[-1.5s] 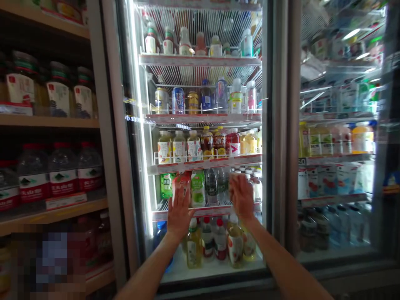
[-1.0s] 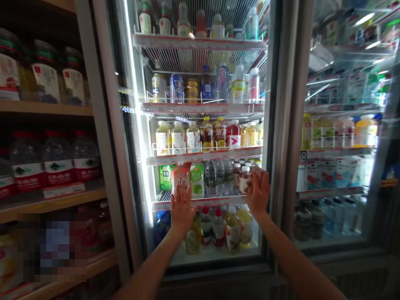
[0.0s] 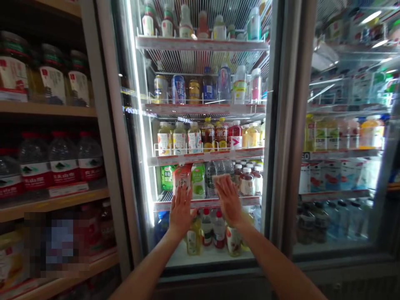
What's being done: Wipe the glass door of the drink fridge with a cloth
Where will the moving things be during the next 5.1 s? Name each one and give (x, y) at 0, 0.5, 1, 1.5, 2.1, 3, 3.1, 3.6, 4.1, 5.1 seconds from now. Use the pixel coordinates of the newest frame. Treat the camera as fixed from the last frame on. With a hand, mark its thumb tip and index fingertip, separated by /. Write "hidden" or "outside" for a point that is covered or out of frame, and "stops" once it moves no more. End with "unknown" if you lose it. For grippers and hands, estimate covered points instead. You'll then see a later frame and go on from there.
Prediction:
small beige cloth: (222, 182) (206, 182) (196, 171) (180, 167) (151, 182) (222, 157) (246, 159) (263, 158) (244, 159) (248, 160)
left hand: (194, 205)/(191, 189) (182, 203)/(179, 187) (165, 207)/(163, 192) (157, 208)/(155, 193) (142, 208)/(138, 189) (169, 184)/(162, 166) stops
right hand: (228, 190)/(223, 179) (210, 189)/(197, 181) (199, 187)/(187, 178) (183, 183)/(172, 173) (153, 188)/(140, 181) (222, 167)/(218, 155) (236, 166)/(235, 152) (252, 166)/(255, 152) (244, 168)/(242, 156) (242, 168)/(238, 156)

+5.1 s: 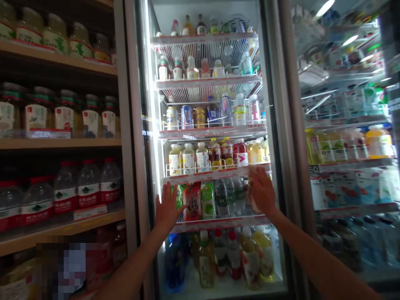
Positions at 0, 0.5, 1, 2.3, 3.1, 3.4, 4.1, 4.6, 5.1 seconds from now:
small beige cloth: (256, 175) (260, 163) (246, 169) (257, 185) (261, 188) (237, 191) (214, 196) (209, 195) (204, 189)
left hand: (183, 202)/(176, 185) (183, 201)/(176, 184) (183, 202)/(176, 185) (193, 213)/(187, 195) (193, 214)/(187, 195) (192, 213)/(187, 195) (193, 215)/(187, 196) (193, 214)/(188, 195) (207, 215)/(203, 197)
right hand: (251, 183)/(245, 172) (248, 175)/(247, 162) (245, 180)/(241, 167) (247, 197)/(243, 185) (250, 202)/(247, 190) (241, 203)/(235, 192) (224, 206)/(214, 196) (217, 205)/(205, 197) (208, 209)/(205, 193)

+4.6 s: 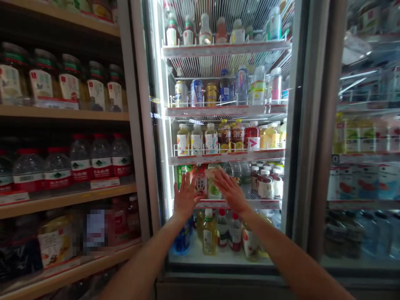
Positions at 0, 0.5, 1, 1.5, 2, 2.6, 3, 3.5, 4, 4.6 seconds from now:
small beige cloth: (216, 176) (211, 170) (197, 167) (179, 152) (170, 141) (208, 142) (218, 135) (206, 127) (198, 126) (165, 120)
left hand: (199, 193)/(195, 175) (213, 194)/(210, 178) (200, 174)/(199, 162) (193, 164)/(192, 152) (188, 153)/(184, 139) (199, 150)/(202, 136) (207, 142)/(211, 129) (203, 137)/(204, 124) (200, 136)/(201, 123) (177, 127)/(172, 115)
right hand: (223, 186)/(212, 177) (214, 189)/(213, 174) (239, 167)/(241, 152) (236, 161)/(235, 148) (231, 147)/(230, 132) (231, 138)/(229, 122) (233, 138)/(232, 122) stops

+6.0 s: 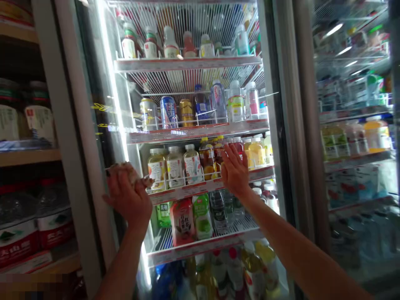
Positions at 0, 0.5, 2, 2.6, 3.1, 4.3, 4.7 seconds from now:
small beige cloth: (127, 176) (137, 185) (153, 186) (183, 171) (206, 161) (177, 161) (140, 170)
left hand: (149, 181)/(134, 168) (163, 191)/(150, 176) (166, 195)/(156, 181) (188, 181)/(185, 166) (203, 171)/(204, 155) (181, 170)/(180, 153) (157, 178)/(145, 163)

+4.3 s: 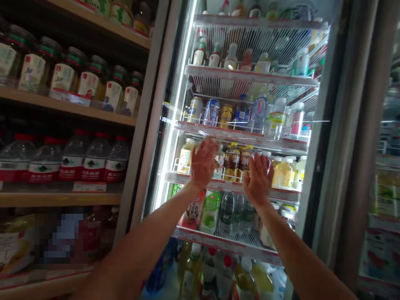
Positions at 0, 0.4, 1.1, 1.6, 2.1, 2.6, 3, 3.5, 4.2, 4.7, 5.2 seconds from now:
small beige cloth: (209, 151) (180, 149) (213, 171) (211, 163) (268, 170) (246, 176) (276, 187) (237, 186) (300, 208) (272, 203) (258, 201)
left hand: (210, 160)/(214, 146) (189, 159)/(184, 145) (214, 184)/(218, 171) (207, 197)/(200, 169) (206, 193)/(200, 172) (211, 196)/(202, 174) unknown
right hand: (246, 171)/(251, 154) (246, 171)/(249, 154) (248, 175)/(248, 158) (203, 181)/(201, 166) (260, 188)/(260, 173) (250, 191)/(247, 177) (267, 202)/(270, 187) (245, 204)/(241, 187) (276, 213)/(280, 197) (260, 214)/(262, 199) (253, 215)/(253, 200)

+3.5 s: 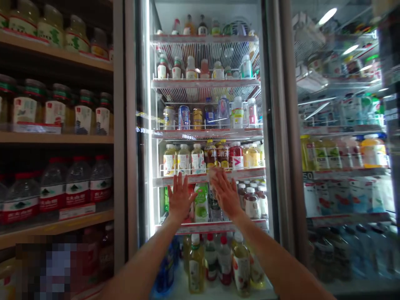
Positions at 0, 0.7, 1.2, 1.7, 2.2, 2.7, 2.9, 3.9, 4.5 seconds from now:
small beige cloth: (216, 175) (263, 179) (244, 181) (234, 183) (213, 189) (206, 194) (252, 186) (260, 192) (253, 211)
left hand: (196, 191)/(187, 175) (197, 195)/(188, 176) (193, 200)/(188, 181) (194, 202)/(188, 182) (190, 206)/(187, 187) (189, 209)/(187, 190) (190, 209)/(187, 190) (192, 214)/(188, 191) (192, 211)/(188, 191)
right hand: (224, 187)/(218, 175) (248, 188)/(249, 175) (237, 192)/(236, 180) (232, 195)/(230, 183) (219, 201)/(213, 191) (216, 206)/(208, 196) (242, 197)/(241, 184) (248, 198)/(253, 188) (254, 218)/(248, 206)

